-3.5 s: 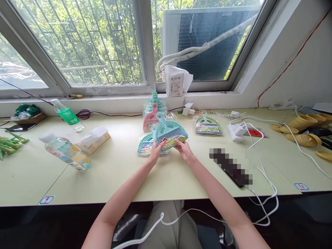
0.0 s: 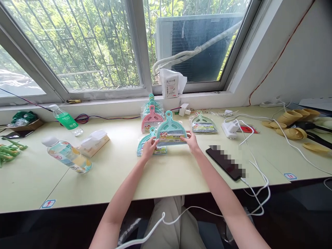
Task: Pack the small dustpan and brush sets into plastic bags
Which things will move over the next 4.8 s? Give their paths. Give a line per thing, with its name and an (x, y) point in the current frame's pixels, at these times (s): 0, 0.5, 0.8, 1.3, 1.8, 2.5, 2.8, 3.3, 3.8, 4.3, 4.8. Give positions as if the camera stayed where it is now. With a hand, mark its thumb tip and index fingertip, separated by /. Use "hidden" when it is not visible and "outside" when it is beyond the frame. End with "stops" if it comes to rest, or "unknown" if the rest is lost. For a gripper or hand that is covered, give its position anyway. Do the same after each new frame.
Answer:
bagged teal dustpan and brush set: (171, 132) (209, 133) (208, 122) (210, 119) (213, 118) (203, 120) (202, 121) (203, 120) (206, 122) stops
teal dustpan: (145, 145) (145, 145) (145, 145) (145, 145) (145, 145) (145, 145) (145, 145) (145, 145) (154, 145) (158, 151) (156, 150)
teal hand brush: (147, 143) (147, 143) (147, 143) (147, 143) (147, 143) (147, 143) (147, 143) (147, 143) (153, 142) (157, 148) (154, 148)
colorful label card for teal set: (159, 151) (159, 151) (159, 151) (159, 151) (159, 151) (159, 151) (159, 151) (159, 151) (155, 153) (167, 171) (169, 170)
clear plastic bag for teal set: (145, 147) (145, 147) (145, 147) (145, 147) (145, 147) (145, 147) (145, 147) (145, 147) (154, 146) (160, 154) (157, 151)
left hand: (159, 140)/(158, 138) (163, 146)/(164, 144) (161, 145)/(162, 143) (175, 144)/(177, 138) (193, 126)/(193, 127) (199, 128)/(191, 119) (194, 125)/(193, 121) (199, 126)/(194, 122) (145, 139)/(144, 136) (150, 151)/(150, 147) unknown
right hand: (180, 137)/(186, 133) (218, 139)/(222, 133) (215, 127)/(221, 126) (216, 124)/(221, 122) (221, 124)/(224, 121) (211, 123)/(215, 121) (211, 125)/(214, 123) (210, 125)/(211, 120) (165, 145)/(165, 147) (174, 141)/(170, 140) (163, 149)/(165, 154)

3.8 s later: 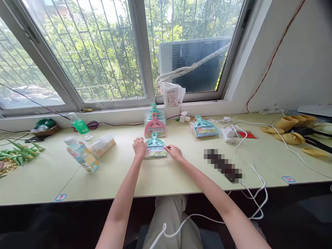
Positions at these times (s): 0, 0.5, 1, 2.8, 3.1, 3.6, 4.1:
teal dustpan: (155, 147) (159, 151) (156, 149) (162, 152) (163, 155) (164, 158) (162, 153)
teal hand brush: (155, 145) (158, 149) (155, 148) (162, 152) (163, 155) (167, 156) (184, 155)
colorful label card for teal set: (156, 153) (165, 166) (167, 166) (181, 158) (186, 164) (198, 176) (198, 176)
clear plastic bag for teal set: (155, 149) (160, 153) (157, 150) (128, 156) stops
left hand: (147, 142)/(146, 140) (151, 152)/(151, 149) unknown
right hand: (165, 148)/(166, 150) (173, 144)/(170, 143) (164, 151)/(166, 156) (181, 152)/(181, 147) (190, 148)/(201, 145) (169, 157)/(168, 152) (186, 147)/(180, 152)

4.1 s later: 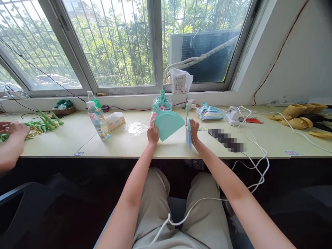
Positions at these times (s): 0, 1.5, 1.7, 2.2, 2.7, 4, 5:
teal dustpan: (168, 124) (173, 138) (173, 137) (175, 139) (172, 137) (166, 129) (161, 125)
teal hand brush: (188, 126) (171, 136) (172, 136) (174, 138) (172, 136) (166, 129) (160, 124)
colorful label card for teal set: (203, 129) (203, 129) (203, 129) (203, 129) (203, 129) (187, 125) (166, 126)
left hand: (156, 124)/(157, 120) (167, 130)/(166, 129) (167, 130)/(168, 131) (169, 132)/(169, 134) (167, 130)/(169, 131) (161, 128)/(159, 126) (161, 129)/(154, 121)
right hand: (191, 117)/(185, 123) (173, 129)/(175, 127) (171, 127)/(173, 120) (172, 129)/(173, 130) (173, 124)/(174, 126) (188, 126)/(189, 126) (164, 129)/(164, 125)

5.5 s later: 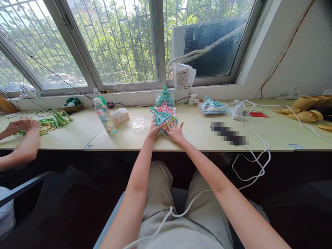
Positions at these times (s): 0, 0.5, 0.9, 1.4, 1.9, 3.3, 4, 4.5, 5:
teal dustpan: (163, 120) (166, 120) (167, 121) (170, 120) (167, 123) (166, 123) (173, 114) stops
teal hand brush: (162, 119) (165, 119) (166, 120) (169, 119) (166, 122) (165, 123) (172, 114) stops
colorful label card for teal set: (168, 122) (169, 122) (170, 123) (174, 122) (172, 123) (170, 124) (178, 119) (179, 119) (177, 120)
clear plastic bag for teal set: (140, 124) (140, 124) (140, 124) (139, 124) (140, 123) (147, 112) (171, 110) (175, 113) (173, 115)
left hand: (164, 124)/(157, 116) (162, 125)/(158, 116) (162, 124)/(159, 116) (150, 124)/(150, 121) (149, 128)/(149, 126) (151, 121)/(153, 121) (163, 116)/(163, 112) (173, 124)/(175, 120) (169, 121)/(168, 116)
right hand: (163, 129)/(165, 121) (172, 121)/(175, 119) (171, 124)/(173, 122) (174, 124)/(177, 121) (172, 125)/(174, 122) (171, 126)/(172, 123) (175, 121)/(178, 119) stops

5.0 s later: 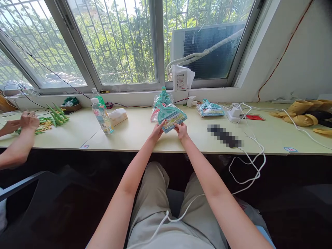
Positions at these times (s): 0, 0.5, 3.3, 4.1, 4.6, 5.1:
teal dustpan: (171, 117) (168, 119) (209, 109) stops
teal hand brush: (170, 116) (167, 117) (209, 108) stops
colorful label card for teal set: (173, 122) (170, 123) (210, 112) (213, 113) stops
clear plastic bag for teal set: (171, 117) (168, 119) (209, 110) stops
pink dustpan: (156, 114) (156, 114) (157, 105) (160, 94) (171, 90) (173, 96)
pink hand brush: (157, 113) (157, 113) (152, 94) (154, 80) (170, 75) (174, 83)
colorful label card for pink set: hidden hidden (161, 116) (169, 108) (176, 105) (178, 110)
clear plastic bag for pink set: (155, 116) (155, 116) (160, 111) (166, 104) (173, 102) (172, 107)
left hand: (167, 122)/(166, 117) (164, 125)/(163, 121) (159, 117)/(155, 120) (164, 115)/(164, 115) (167, 114)/(168, 110) (163, 109)/(166, 113)
right hand: (174, 123)/(176, 121) (177, 123)/(175, 123) (217, 111)/(221, 108) (179, 108)/(177, 110) (180, 112)/(180, 112) (178, 115)/(180, 113)

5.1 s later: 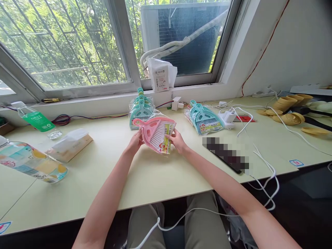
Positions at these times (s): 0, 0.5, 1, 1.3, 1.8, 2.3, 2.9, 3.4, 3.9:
pink dustpan: (157, 133) (160, 132) (151, 130) (151, 130) (160, 136) (148, 127) (144, 152) (141, 142) (161, 155)
pink hand brush: (156, 133) (159, 131) (152, 130) (152, 130) (163, 136) (189, 134) (177, 148) (176, 141) (164, 153)
colorful label card for pink set: (167, 138) (170, 136) (173, 140) (171, 144) stops
clear plastic bag for pink set: (156, 134) (109, 137) stops
left hand: (142, 127)/(148, 131) (99, 130)/(87, 130) (140, 127)/(143, 126) (141, 127)/(145, 129) (158, 136)/(158, 129) (134, 123)/(139, 126) (145, 141)/(141, 143) (136, 131)/(138, 133) (163, 143)/(164, 136)
right hand: (165, 134)/(167, 129) (168, 133)/(171, 129) (170, 136)/(169, 128) (168, 133)/(165, 124) (168, 132)/(166, 131) (185, 121)/(183, 133) (175, 136)/(176, 134) (175, 127)/(175, 127) (164, 138)/(165, 135)

